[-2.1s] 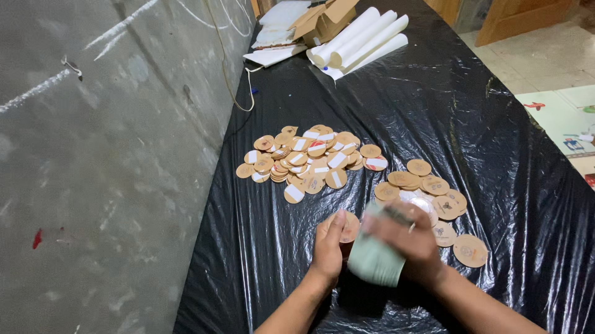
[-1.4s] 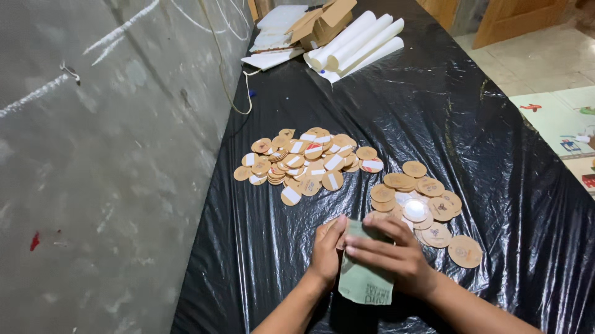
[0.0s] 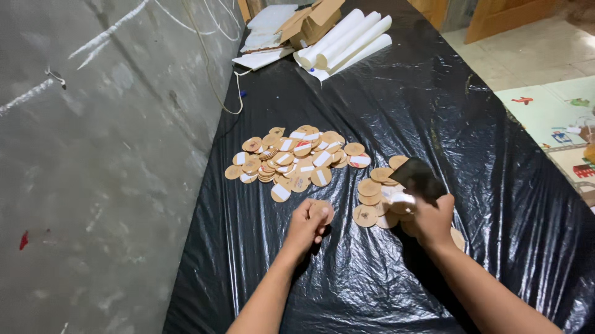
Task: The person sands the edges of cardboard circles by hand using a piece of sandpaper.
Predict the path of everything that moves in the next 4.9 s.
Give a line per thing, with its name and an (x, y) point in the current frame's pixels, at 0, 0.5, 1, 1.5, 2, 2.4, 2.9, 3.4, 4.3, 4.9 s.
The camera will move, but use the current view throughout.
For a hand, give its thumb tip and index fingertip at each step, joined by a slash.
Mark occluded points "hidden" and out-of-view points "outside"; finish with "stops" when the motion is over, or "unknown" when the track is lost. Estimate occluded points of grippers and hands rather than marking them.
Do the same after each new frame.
green-backed sandpaper sheet: (417, 179) (427, 172) (425, 174) (419, 185) (417, 193) (407, 200) (351, 242) (349, 248) (359, 235) (353, 240)
cardboard circle with reddish print: (322, 212) (344, 212) (367, 199) stops
cardboard circle with white strip: (281, 192) (281, 192) (284, 193) (286, 193) (317, 208) (338, 213) stops
left hand: (326, 210)/(324, 211) (344, 215)/(341, 200) (296, 181)/(295, 175) (300, 202)/(284, 180) (312, 199)/(321, 203) (340, 217)/(333, 200) (331, 210)/(337, 206) stops
right hand: (408, 183)/(410, 202) (418, 180)/(418, 177) (418, 180)/(416, 179) (409, 180)/(405, 198) (409, 212)/(406, 207) (400, 191)/(391, 190) (349, 239)/(336, 228) (351, 243)/(336, 230) (360, 236)/(347, 216) (352, 237)/(341, 223)

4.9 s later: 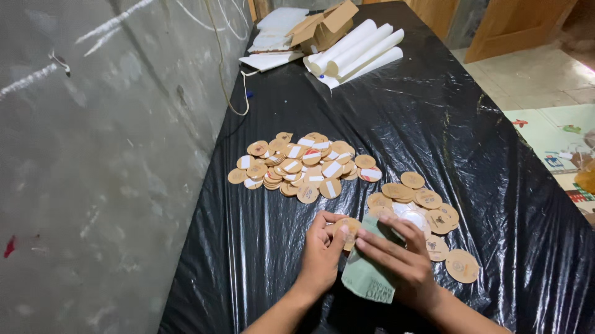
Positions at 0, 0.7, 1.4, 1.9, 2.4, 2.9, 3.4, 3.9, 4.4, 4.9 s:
green-backed sandpaper sheet: (371, 262) (376, 263) (405, 237) (379, 265) (375, 277) (375, 282) (399, 235) (398, 254) (367, 289) (365, 289)
cardboard circle with white strip: (349, 234) (347, 234) (350, 234) (352, 241) (349, 242) (350, 244) (354, 243) (359, 244) (346, 245) (346, 243)
left hand: (346, 227)/(345, 222) (345, 227)/(345, 223) (345, 225)/(343, 225) (354, 231)/(355, 231) (352, 231)/(360, 228) (353, 232)/(362, 230) (354, 232)/(361, 228) (359, 236)/(360, 234) (345, 225)/(348, 241) (341, 223)/(345, 241)
right hand: (369, 258)/(358, 242) (372, 258)/(363, 243) (391, 244)/(404, 210) (369, 265)/(366, 242) (370, 269)/(360, 257) (363, 273)/(359, 263) (385, 239)/(388, 209) (377, 261)/(382, 224) (371, 277)/(354, 262) (365, 277)/(349, 264)

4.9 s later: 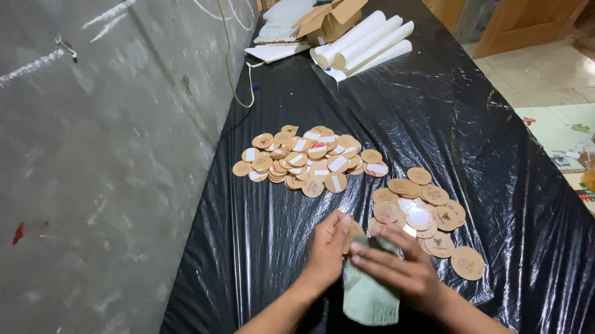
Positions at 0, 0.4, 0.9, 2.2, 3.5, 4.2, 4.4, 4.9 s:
green-backed sandpaper sheet: (371, 283) (372, 279) (377, 266) (391, 257) (393, 256) (378, 274) (377, 274) (373, 287)
right hand: (371, 271)/(355, 257) (373, 266)/(355, 253) (372, 257)/(363, 242) (391, 246)/(379, 229) (387, 247)/(381, 228) (376, 262)/(358, 252) (365, 262)/(359, 252) (365, 277)/(351, 263)

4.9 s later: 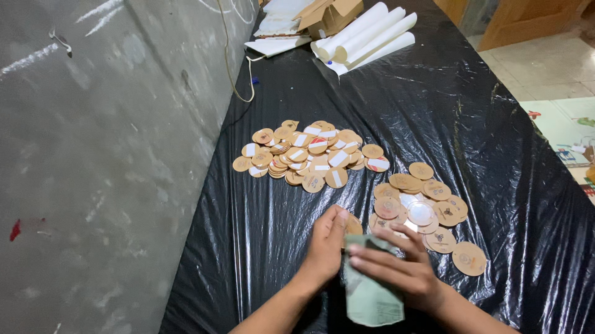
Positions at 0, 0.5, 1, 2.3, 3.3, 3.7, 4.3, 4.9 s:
green-backed sandpaper sheet: (374, 283) (426, 235) (426, 234) (427, 234) (380, 271) (386, 268) stops
left hand: (345, 212)/(350, 228) (349, 214)/(354, 229) (374, 240)/(359, 222) (359, 240)/(359, 220) (361, 222)/(369, 223) (360, 222)/(367, 223) (366, 233)/(371, 236) (360, 226)/(366, 218)
right hand: (366, 273)/(352, 258) (407, 224)/(396, 205) (408, 222)/(397, 208) (412, 220)/(399, 204) (369, 252)/(366, 243) (384, 252)/(370, 236) (379, 255)/(378, 233) (381, 251)/(374, 233)

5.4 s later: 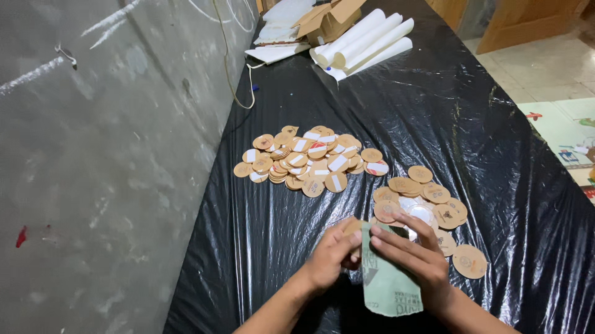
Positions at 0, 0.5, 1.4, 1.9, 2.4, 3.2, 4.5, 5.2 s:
green-backed sandpaper sheet: (390, 272) (391, 268) (391, 268) (418, 257) (376, 274) (414, 236) (384, 263) (389, 259)
left hand: (362, 234)/(365, 240) (362, 233)/(361, 241) (368, 240)/(379, 238) (360, 227)/(365, 228) (353, 223)/(356, 214) (355, 224)/(359, 219) (361, 228)/(356, 234) (362, 225)/(356, 233)
right hand: (384, 259)/(374, 240) (387, 255)/(376, 235) (386, 255)/(376, 236) (407, 243)/(406, 220) (375, 263)/(364, 245) (400, 231)/(412, 205) (376, 252)/(371, 233) (391, 244)/(377, 228)

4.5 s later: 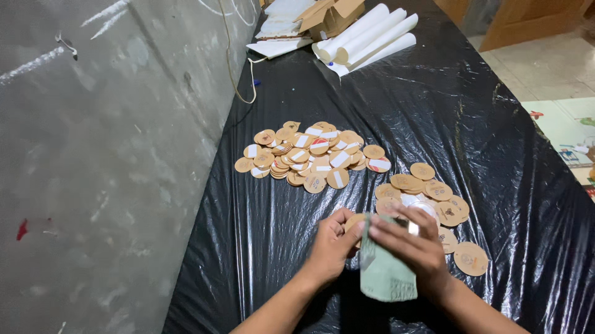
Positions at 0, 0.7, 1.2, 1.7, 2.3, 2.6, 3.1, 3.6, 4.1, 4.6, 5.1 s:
cardboard circle with white strip: (357, 228) (359, 230) (355, 228) (357, 229) (355, 228) (354, 229) (357, 241) (354, 252) (350, 251) (347, 246) (347, 251)
left hand: (363, 224)/(358, 231) (364, 222)/(358, 230) (362, 222)/(357, 229) (364, 222)/(365, 228) (359, 219)/(354, 228) (357, 218)/(358, 227) (363, 224)/(358, 240) (362, 226)/(359, 248) (357, 224)/(351, 249) (351, 218)/(338, 243) (357, 223)/(339, 245)
right hand: (377, 249)/(374, 230) (393, 241)/(380, 225) (385, 248)/(375, 231) (391, 246)/(379, 228) (389, 253)/(376, 233) (389, 252)/(375, 234) (391, 252)/(375, 233) (385, 256)/(370, 241) (384, 258)/(367, 243) stops

